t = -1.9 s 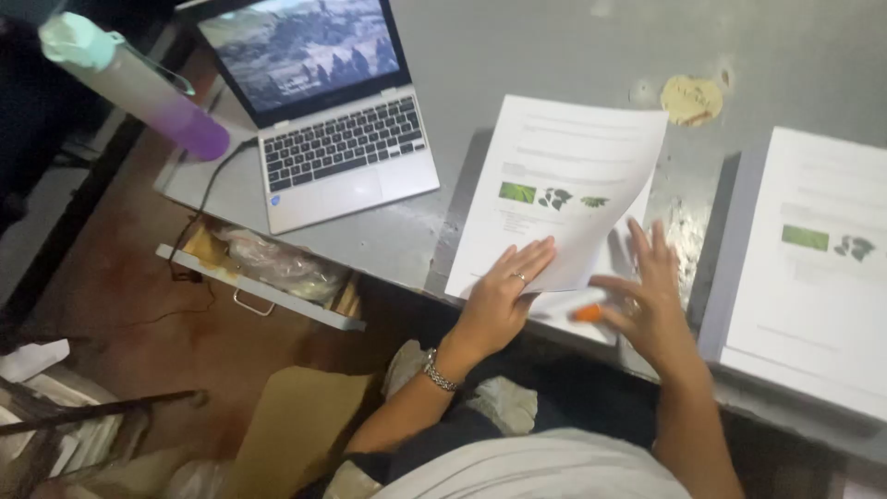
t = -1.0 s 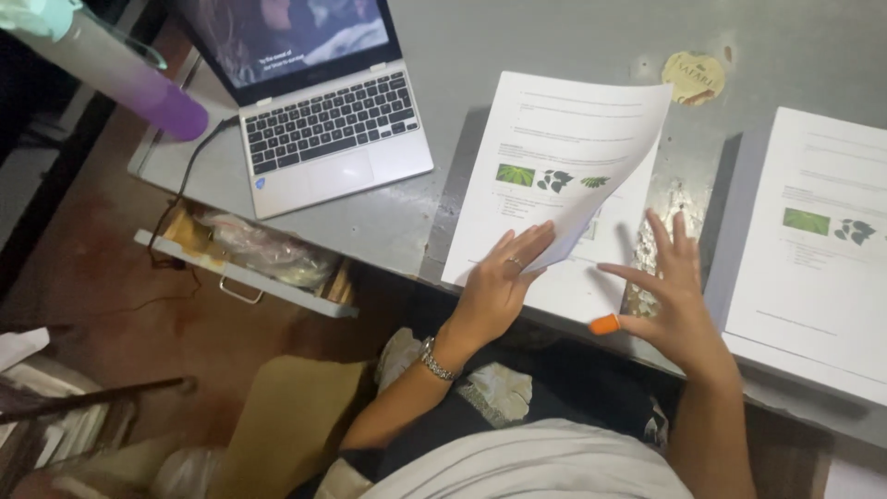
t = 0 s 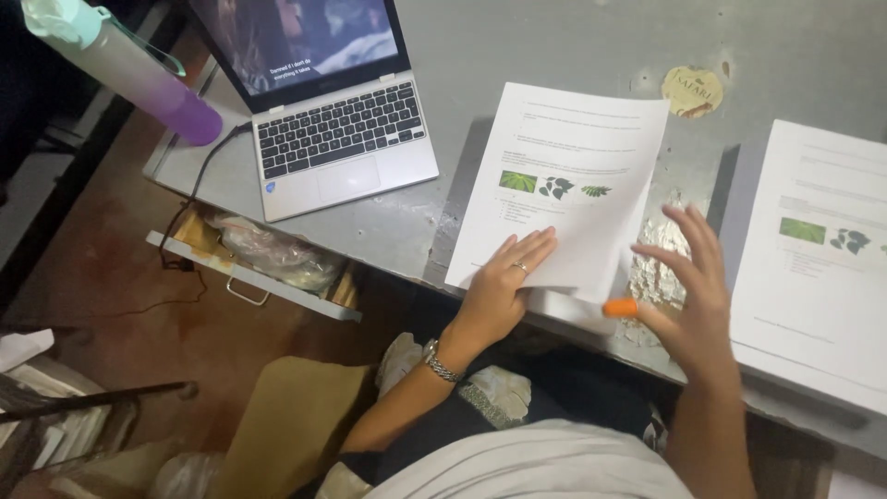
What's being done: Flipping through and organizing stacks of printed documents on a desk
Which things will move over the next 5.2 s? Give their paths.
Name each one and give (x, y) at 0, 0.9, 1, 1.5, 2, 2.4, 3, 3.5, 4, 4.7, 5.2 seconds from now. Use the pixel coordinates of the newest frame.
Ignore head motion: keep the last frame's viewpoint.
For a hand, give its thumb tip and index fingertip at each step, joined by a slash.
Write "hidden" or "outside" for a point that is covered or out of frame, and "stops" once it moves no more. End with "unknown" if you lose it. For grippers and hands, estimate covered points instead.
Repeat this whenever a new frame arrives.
batch of printed sheets with leaf pictures: (557, 190) (566, 190) (564, 189) (562, 190) (557, 191) (565, 194) (566, 195) (524, 250) (598, 256) (593, 250) (570, 268)
left hand: (541, 276)/(558, 238) (532, 271)/(556, 236) (522, 265)/(531, 239) (533, 259)/(537, 235) (528, 261)/(531, 240) (562, 307)/(557, 237) (507, 302)/(555, 237) (421, 273)/(328, 205) (449, 279)/(444, 249) (476, 259)/(462, 249) (457, 255)/(438, 244)
right hand: (606, 307)/(634, 247) (506, 315)/(547, 251) (481, 308)/(546, 228) (597, 336)/(617, 268) (603, 336)/(607, 260) (593, 259)/(609, 218) (503, 295)/(516, 265) (629, 345)/(621, 317) (694, 320)/(720, 289) (651, 280)/(685, 253) (635, 304)/(678, 267)

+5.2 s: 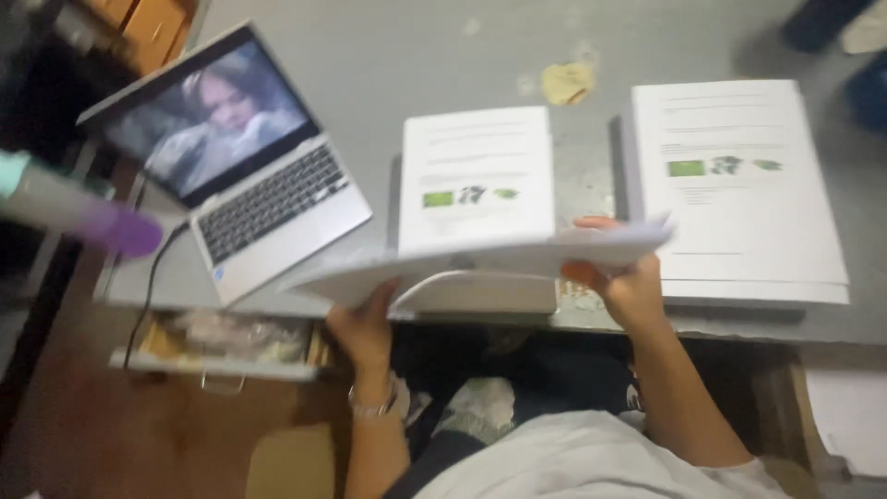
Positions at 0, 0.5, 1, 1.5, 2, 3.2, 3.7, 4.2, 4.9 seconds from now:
batch of printed sheets with leaf pictures: (485, 259) (571, 299) (861, 194) (731, 181) (727, 184) (716, 185) stops
batch of printed sheets with leaf pictures: (474, 195) (474, 195) (474, 195) (474, 195) (474, 195) (474, 195) (474, 195) (474, 195) (455, 202)
left hand: (395, 282)/(376, 277) (469, 287)/(458, 267) (633, 249)/(632, 209) (625, 262)/(628, 221) (647, 272)/(638, 225) (661, 290)/(638, 230) (661, 289)/(642, 232) (648, 311)/(630, 250) (480, 288)/(476, 254)
right hand: (553, 272)/(577, 230) (717, 338)/(706, 317) (884, 326)/outside (784, 268)/(786, 279) (781, 268)/(795, 269) outside outside/(832, 259) (821, 299)/(842, 252) (512, 279)/(522, 229)

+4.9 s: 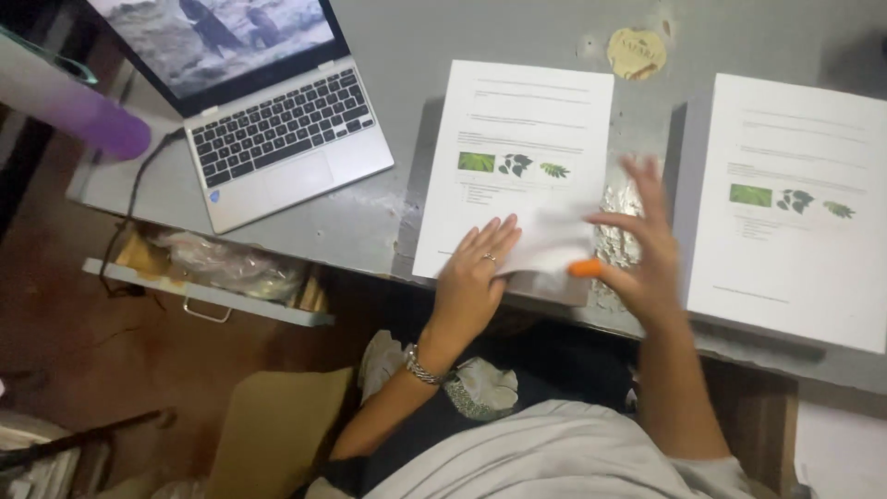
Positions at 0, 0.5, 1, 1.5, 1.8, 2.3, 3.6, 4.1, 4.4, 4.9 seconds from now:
batch of printed sheets with leaf pictures: (514, 169) (516, 168) (516, 168) (513, 167) (514, 167) (514, 167) (513, 167) (517, 165) (517, 165) (482, 269)
left hand: (516, 268)/(521, 231) (488, 275)/(519, 229) (483, 274)/(516, 228) (514, 254)/(517, 227) (540, 281)/(522, 227) (539, 277)/(521, 227) (505, 259)/(517, 224) (507, 257)/(518, 224) (516, 280)/(519, 229) (388, 283)/(298, 228)
right hand: (560, 269)/(583, 215) (574, 275)/(588, 245) (574, 277)/(585, 248) (558, 305)/(566, 248) (535, 265)/(544, 226) (537, 270)/(558, 249) (573, 307)/(587, 260) (662, 240)/(659, 186) (500, 277)/(510, 278) (624, 315)/(610, 282)

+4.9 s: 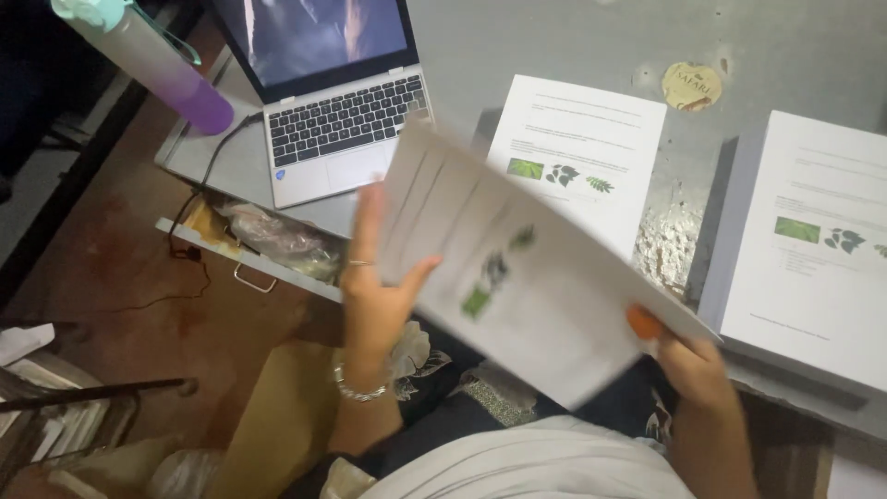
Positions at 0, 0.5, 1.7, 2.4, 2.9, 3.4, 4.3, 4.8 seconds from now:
batch of printed sheets with leaf pictures: (516, 274) (622, 248) (608, 330) outside (859, 221) (868, 223) (859, 226) (859, 226)
left hand: (437, 257)/(372, 191) (456, 258)/(447, 244) (495, 284)/(479, 259) (749, 299)/(748, 252) (735, 305)/(744, 259) (738, 308)/(744, 257) (656, 308)/(676, 272) (589, 295)/(584, 232)
right hand: (654, 332)/(643, 299) (739, 312)/(813, 303) (725, 429)/(732, 387) outside outside outside (717, 325)/(745, 299) (604, 257)/(610, 235)

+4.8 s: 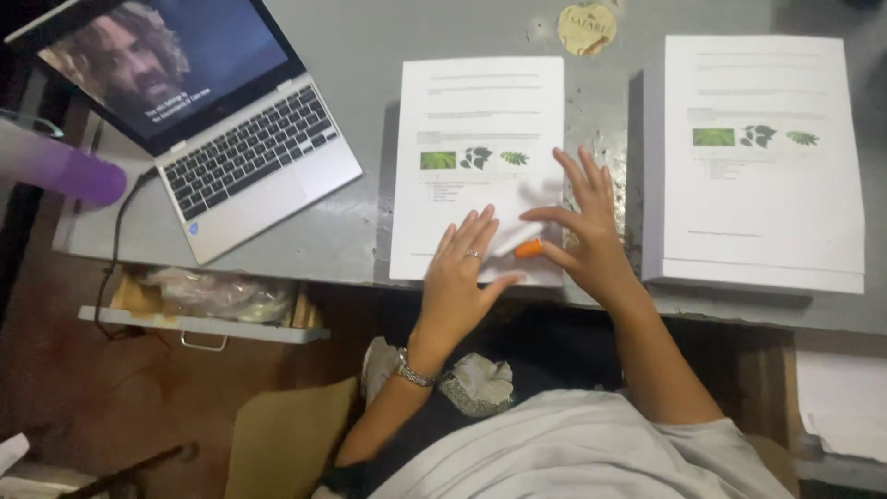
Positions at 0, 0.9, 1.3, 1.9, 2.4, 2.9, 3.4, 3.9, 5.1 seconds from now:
left hand: (521, 279)/(500, 220) (517, 278)/(494, 222) (495, 264)/(494, 223) (513, 272)/(498, 222) (523, 279)/(494, 221) (490, 272)/(490, 223) (488, 254)/(489, 222) (519, 282)/(493, 224) (484, 281)/(491, 221)
right hand: (524, 240)/(523, 217) (508, 254)/(518, 224) (529, 271)/(545, 247) (516, 259)/(531, 224) (518, 258)/(536, 230) (515, 259)/(532, 223) (511, 255)/(530, 228) (522, 254)/(534, 231) (464, 273)/(470, 244)

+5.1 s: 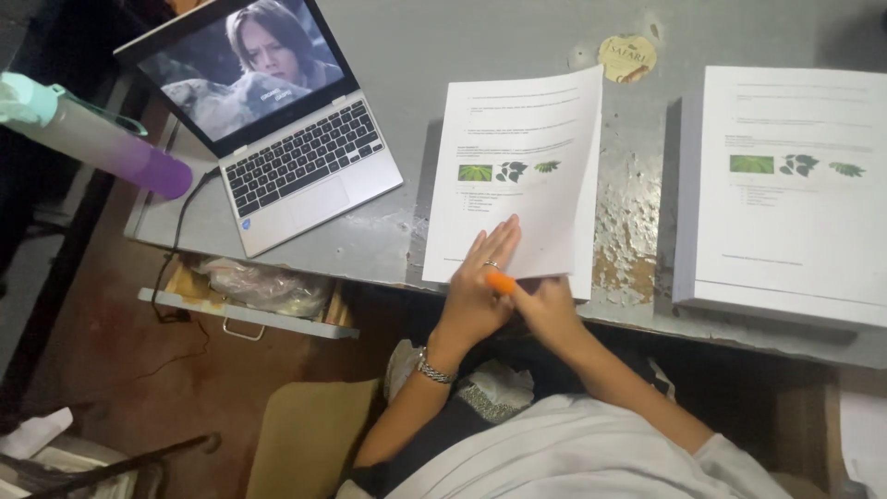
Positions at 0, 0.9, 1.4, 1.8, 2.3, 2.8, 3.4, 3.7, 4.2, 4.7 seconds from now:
batch of printed sheets with leaf pictures: (513, 175) (503, 273) (527, 207) (528, 224) (648, 300) (879, 178) (809, 178) (808, 180) (808, 175) (809, 186)
left hand: (512, 285)/(522, 226) (382, 288)/(364, 327) (433, 250)/(405, 240) (427, 249)/(397, 239) (512, 252)/(495, 212) (701, 251)/(711, 209) (689, 264)/(696, 216) (691, 263)/(695, 219) (689, 263)/(697, 219) (675, 303)/(691, 260)
right hand: (493, 275)/(500, 248) (635, 297)/(615, 270) (607, 231)/(636, 202) (615, 260)/(636, 230) (808, 365)/(785, 338) outside (848, 276)/(862, 268) (847, 279)/(857, 271) (872, 317)/(832, 318) outside/(805, 315)

